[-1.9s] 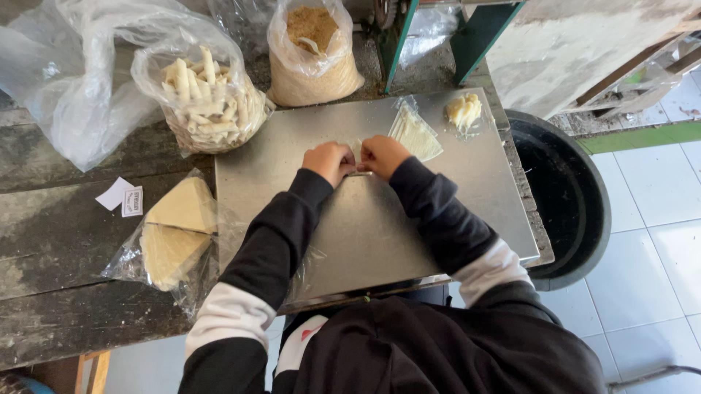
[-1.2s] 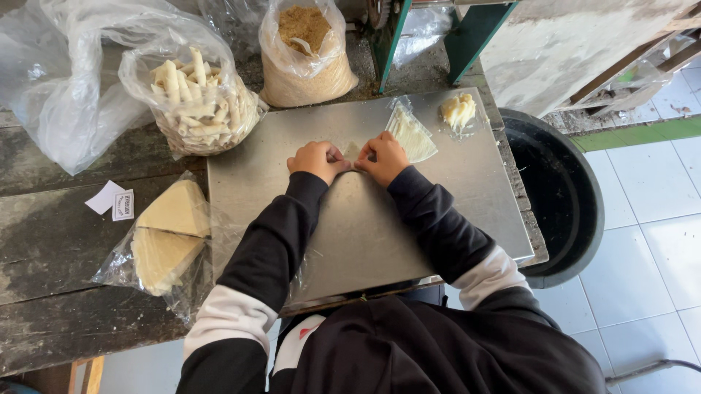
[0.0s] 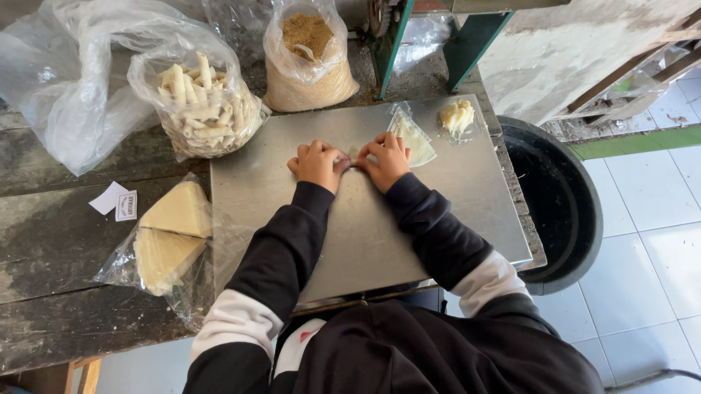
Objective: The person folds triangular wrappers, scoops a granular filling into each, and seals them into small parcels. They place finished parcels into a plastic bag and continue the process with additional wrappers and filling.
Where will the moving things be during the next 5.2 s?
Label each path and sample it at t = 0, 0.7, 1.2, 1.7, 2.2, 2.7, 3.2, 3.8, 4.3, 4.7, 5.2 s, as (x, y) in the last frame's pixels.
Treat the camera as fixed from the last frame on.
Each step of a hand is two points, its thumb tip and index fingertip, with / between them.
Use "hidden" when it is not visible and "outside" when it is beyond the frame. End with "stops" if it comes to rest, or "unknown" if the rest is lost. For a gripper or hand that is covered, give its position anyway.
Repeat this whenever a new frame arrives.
triangular pastry wrapper: (354, 159) (352, 147) (344, 120) hidden hidden hidden hidden hidden hidden hidden hidden
triangular pastry wrapper: hidden hidden hidden hidden (410, 130) (420, 130) (353, 160) (362, 172) stops
small plastic spoon: (306, 53) (306, 53) (306, 53) (306, 53) (306, 53) (306, 53) (306, 53) (305, 43) (321, 37) (343, 35) (382, 163)
left hand: (350, 163)/(346, 161) (349, 133)/(336, 122) (343, 126)/(329, 124) (245, 76)/(235, 58) (396, 156)/(398, 152) (395, 160)/(401, 148) (346, 154)/(345, 159) (350, 177)/(345, 167) stops
right hand: (357, 163)/(362, 157) (354, 129)/(366, 122) (397, 148)/(403, 144) (401, 173)/(405, 157) (402, 166)/(409, 157) (427, 118)/(430, 118) (353, 151)/(358, 143) (304, 19)/(307, 16) (325, 15)/(324, 23) (367, 13)/(360, 23) (403, 148)/(396, 152)

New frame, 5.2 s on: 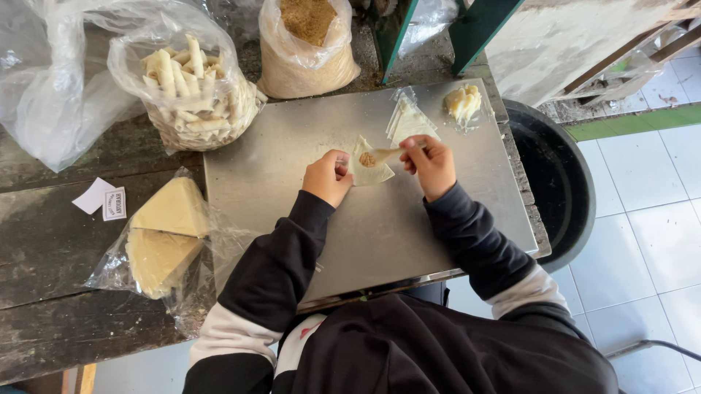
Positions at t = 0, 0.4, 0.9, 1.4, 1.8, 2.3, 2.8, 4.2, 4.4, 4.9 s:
small plastic spoon: (383, 154) (379, 171) (403, 160) (350, 98) (300, 38) stops
left hand: (350, 175)/(347, 159) (353, 175)/(347, 157) (354, 172)/(348, 157) (355, 171)/(351, 161) (359, 172)/(354, 169) (363, 171)/(358, 170) (363, 173)/(356, 170) (361, 168)/(353, 166) stops
right hand: (409, 141)/(401, 144) (398, 172)/(396, 170) (416, 164)/(417, 162) (335, 67)/(332, 26) (391, 168)/(401, 159) (387, 170)/(392, 167) (376, 177)/(368, 169) (367, 167)/(374, 164) (368, 166)/(378, 159) (373, 162)/(378, 157)

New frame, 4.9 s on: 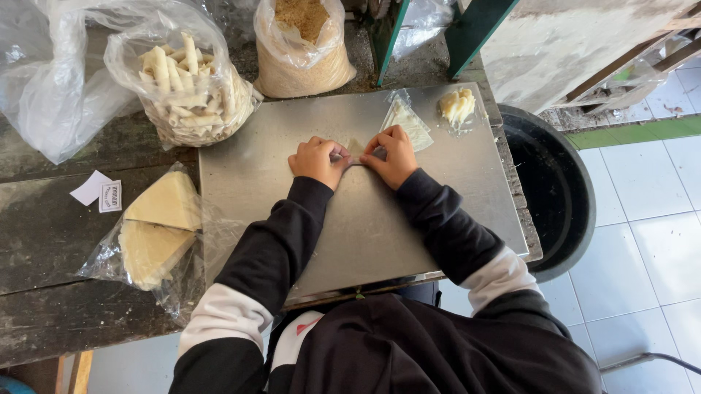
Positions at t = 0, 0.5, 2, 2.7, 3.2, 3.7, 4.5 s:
triangular pastry wrapper: (355, 156) (356, 159) (142, 74) stops
triangular pastry wrapper: hidden hidden (396, 119) (400, 116) (424, 99) (347, 153) (351, 157)
left hand: (351, 160)/(345, 158) (348, 162)/(345, 160) (259, 88)/(261, 91) (385, 137)/(386, 130) (362, 136)/(365, 129) (333, 161)/(326, 155) (338, 169)/(325, 164)
right hand: (364, 158)/(369, 153) (364, 158)/(368, 151) (392, 148)/(395, 142) (402, 134)/(406, 130) (424, 99)/(425, 99) (341, 164)/(340, 156) (309, 61)/(293, 38)

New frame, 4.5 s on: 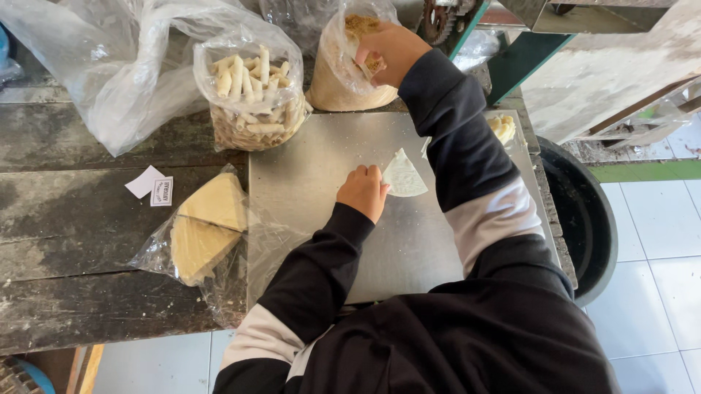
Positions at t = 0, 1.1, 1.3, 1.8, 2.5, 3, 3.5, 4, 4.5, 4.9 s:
small plastic spoon: (363, 63) (365, 27) (368, 32) (375, 43) (428, 157) (416, 184) (423, 189) (390, 37) (363, 55) (363, 55)
left hand: (389, 187)/(377, 182) (388, 186)/(379, 182) (388, 182)/(382, 178) (391, 180)/(385, 175) (384, 181)/(384, 177) (384, 183)/(385, 175) (386, 182)/(385, 175) (386, 183)/(388, 175) (397, 185)/(397, 183) (399, 188)/(398, 185)
right hand: (376, 83)/(365, 60) (384, 8)/(386, 4) (383, 18)/(384, 17) (404, 31)/(397, 32) (469, 155)/(458, 153) (451, 191)/(442, 183) (465, 209)/(455, 199) (420, 62)/(413, 43) (425, 161)/(427, 153) (428, 188)/(433, 186)

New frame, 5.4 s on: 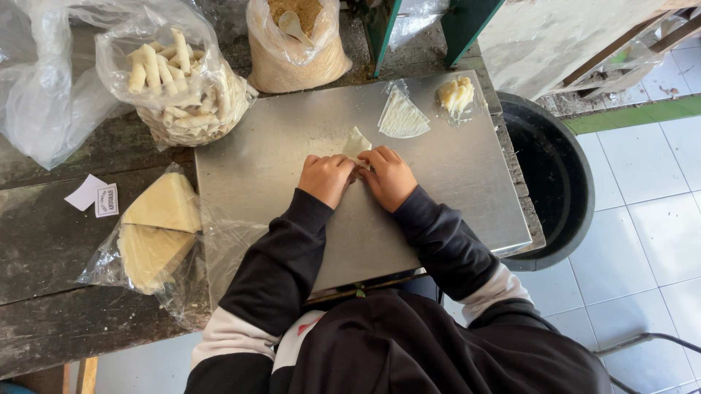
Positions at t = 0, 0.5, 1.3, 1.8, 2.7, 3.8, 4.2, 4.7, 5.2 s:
triangular pastry wrapper: (357, 151) (357, 153) (357, 151) (359, 156) (359, 158) (153, 8) (120, 67) stops
triangular pastry wrapper: hidden hidden hidden hidden hidden (395, 109) (402, 96) (355, 148) (350, 147)
left hand: (353, 176)/(351, 170) (354, 158)/(349, 158) (357, 156)/(351, 155) (359, 166)/(350, 159) (352, 165)/(348, 162) (153, 33)/(137, 38) (265, 89)/(251, 71) (336, 157)/(321, 153) (336, 158)/(325, 155)
right hand: (363, 172)/(360, 157) (357, 158)/(362, 155) (362, 159)/(366, 153) (366, 160)/(370, 155) (369, 155)/(372, 151) (399, 107)/(403, 107) (403, 99)/(401, 97) (372, 80)/(376, 75) (289, 37)/(309, 25)

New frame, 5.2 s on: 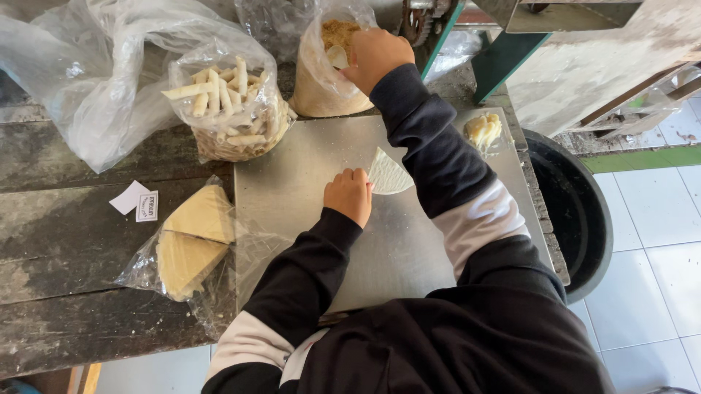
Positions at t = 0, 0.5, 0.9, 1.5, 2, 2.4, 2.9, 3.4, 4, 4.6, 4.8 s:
small plastic spoon: (340, 60) (343, 47) (352, 50) (366, 45) (402, 170) (397, 187) (415, 188) (356, 60) (350, 56) stops
left hand: (373, 185)/(362, 182) (374, 183)/(368, 182) (369, 188)/(372, 178) (365, 187)/(360, 179) (364, 192)/(361, 178) (363, 189)/(360, 177) (367, 188)/(362, 178) (371, 188)/(371, 182) (379, 193)/(377, 183) (380, 193)/(376, 185) (379, 204)/(376, 194)
right hand: (342, 71)/(361, 62) (358, 41)/(359, 39) (369, 38)/(363, 36) (408, 39)/(396, 38) (437, 165)/(426, 162) (431, 193)/(420, 186) (447, 198)/(435, 190) (379, 74)/(381, 38) (408, 196)/(415, 191) (389, 197)/(385, 188) (388, 200)/(382, 188)

